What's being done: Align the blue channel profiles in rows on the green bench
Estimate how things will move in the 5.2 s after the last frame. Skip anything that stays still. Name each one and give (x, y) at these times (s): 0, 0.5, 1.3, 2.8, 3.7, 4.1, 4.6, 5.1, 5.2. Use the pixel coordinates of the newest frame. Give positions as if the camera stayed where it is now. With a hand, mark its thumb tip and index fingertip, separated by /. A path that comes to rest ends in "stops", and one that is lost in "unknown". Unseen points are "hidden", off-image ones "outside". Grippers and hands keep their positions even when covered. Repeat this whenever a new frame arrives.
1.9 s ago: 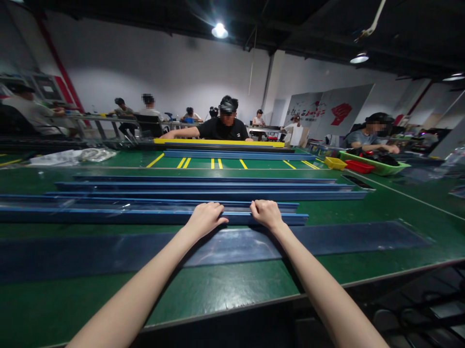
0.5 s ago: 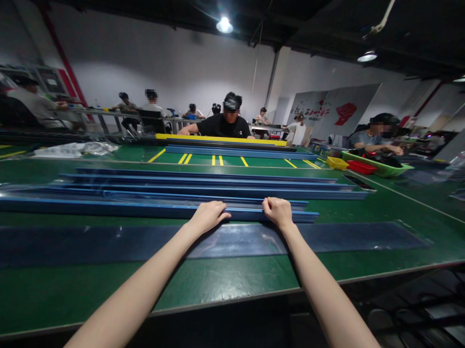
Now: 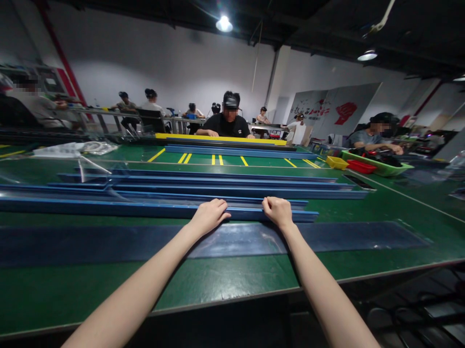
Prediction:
long blue channel profile: (145, 208) (144, 207) (140, 207) (157, 210) stops
left hand: (230, 215)/(226, 211) (229, 215)/(224, 213) (222, 215)/(216, 210) stops
right hand: (265, 199)/(267, 209) (257, 200)/(261, 208) (238, 199)/(241, 206) (265, 199)/(266, 208) (264, 199)/(265, 209) (261, 201)/(265, 211) (250, 201)/(253, 208) (232, 198)/(235, 206) (232, 198)/(234, 206)

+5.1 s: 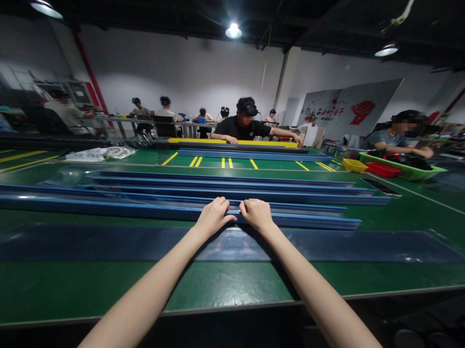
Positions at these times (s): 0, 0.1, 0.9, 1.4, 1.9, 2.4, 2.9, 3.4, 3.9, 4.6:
long blue channel profile: (173, 211) (173, 211) (175, 210) (196, 214) (196, 215) (196, 215) (197, 214) (196, 215) (202, 215) (207, 215)
right hand: (243, 201)/(246, 210) (243, 202)/(245, 210) (249, 203)/(252, 210) (282, 205)/(286, 214) (281, 204)/(286, 214) (255, 203)/(258, 212) (257, 203)/(259, 211) (257, 203)/(259, 211) (269, 203)/(270, 211) (279, 203)/(279, 212)

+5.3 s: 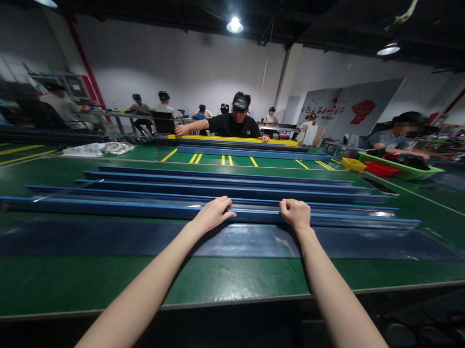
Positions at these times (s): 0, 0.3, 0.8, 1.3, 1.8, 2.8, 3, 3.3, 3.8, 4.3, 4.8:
long blue channel profile: (211, 212) (210, 212) (211, 211) (211, 212) (211, 212) (222, 213) (229, 213) (231, 214) (232, 213) stops
left hand: (235, 214)/(231, 212) (235, 213)/(229, 212) (236, 213)/(227, 212) (236, 212)/(226, 213) (236, 213)/(228, 213) (233, 216)/(228, 212) (232, 217)/(227, 212) (233, 216)/(226, 212) (231, 217)/(223, 213) stops
right hand: (283, 201)/(284, 209) (283, 200)/(283, 210) (283, 200)/(283, 209) (281, 201)/(282, 210) (260, 201)/(263, 210) (276, 201)/(276, 208) (282, 201)/(282, 209) stops

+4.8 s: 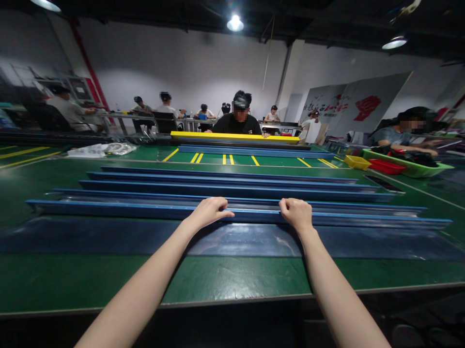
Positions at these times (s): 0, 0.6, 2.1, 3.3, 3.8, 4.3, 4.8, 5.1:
long blue channel profile: (235, 214) (236, 213) (261, 214) (275, 214) (280, 215) stops
right hand: (283, 200)/(285, 209) (255, 200)/(258, 209) (281, 200)/(283, 209) (277, 197)/(279, 207) (285, 198)/(285, 208) stops

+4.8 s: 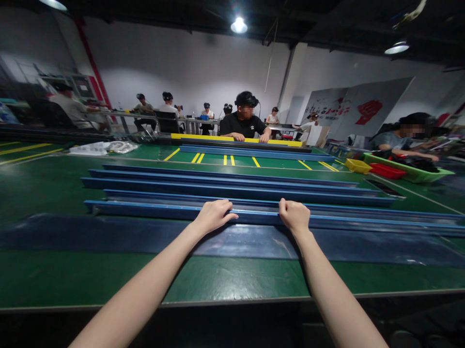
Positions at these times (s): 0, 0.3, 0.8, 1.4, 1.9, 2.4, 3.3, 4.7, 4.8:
long blue channel profile: (280, 217) (280, 216) (279, 217) (280, 218) (290, 218) (291, 218) (293, 218) (305, 219) (305, 219)
right hand: (283, 200)/(283, 210) (282, 201)/(284, 211) (264, 202)/(266, 211) (266, 201)/(268, 210) (280, 201)/(281, 211) (280, 202)/(282, 212) (261, 204)/(264, 212) (277, 204)/(278, 212) (277, 204)/(278, 212)

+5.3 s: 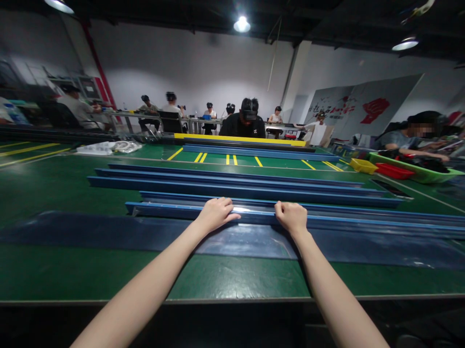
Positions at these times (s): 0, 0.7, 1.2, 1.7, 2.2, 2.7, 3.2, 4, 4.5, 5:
long blue channel profile: (307, 218) (307, 219) (307, 219) (307, 219) (307, 218) (305, 219) (296, 219) (293, 218) (290, 217) (288, 217)
left hand: (240, 216)/(230, 212) (239, 216)/(230, 214) (240, 216)/(230, 213) (240, 216)/(230, 214) (240, 215)/(229, 213) (239, 217)/(230, 213) (222, 219)/(220, 212) (197, 213)/(194, 208) stops
right hand: (279, 203)/(280, 212) (274, 204)/(277, 214) (271, 203)/(275, 216) (267, 203)/(275, 217) (261, 206)/(268, 218) (255, 217)/(260, 217) (248, 218)/(250, 214) (218, 217)/(223, 211) stops

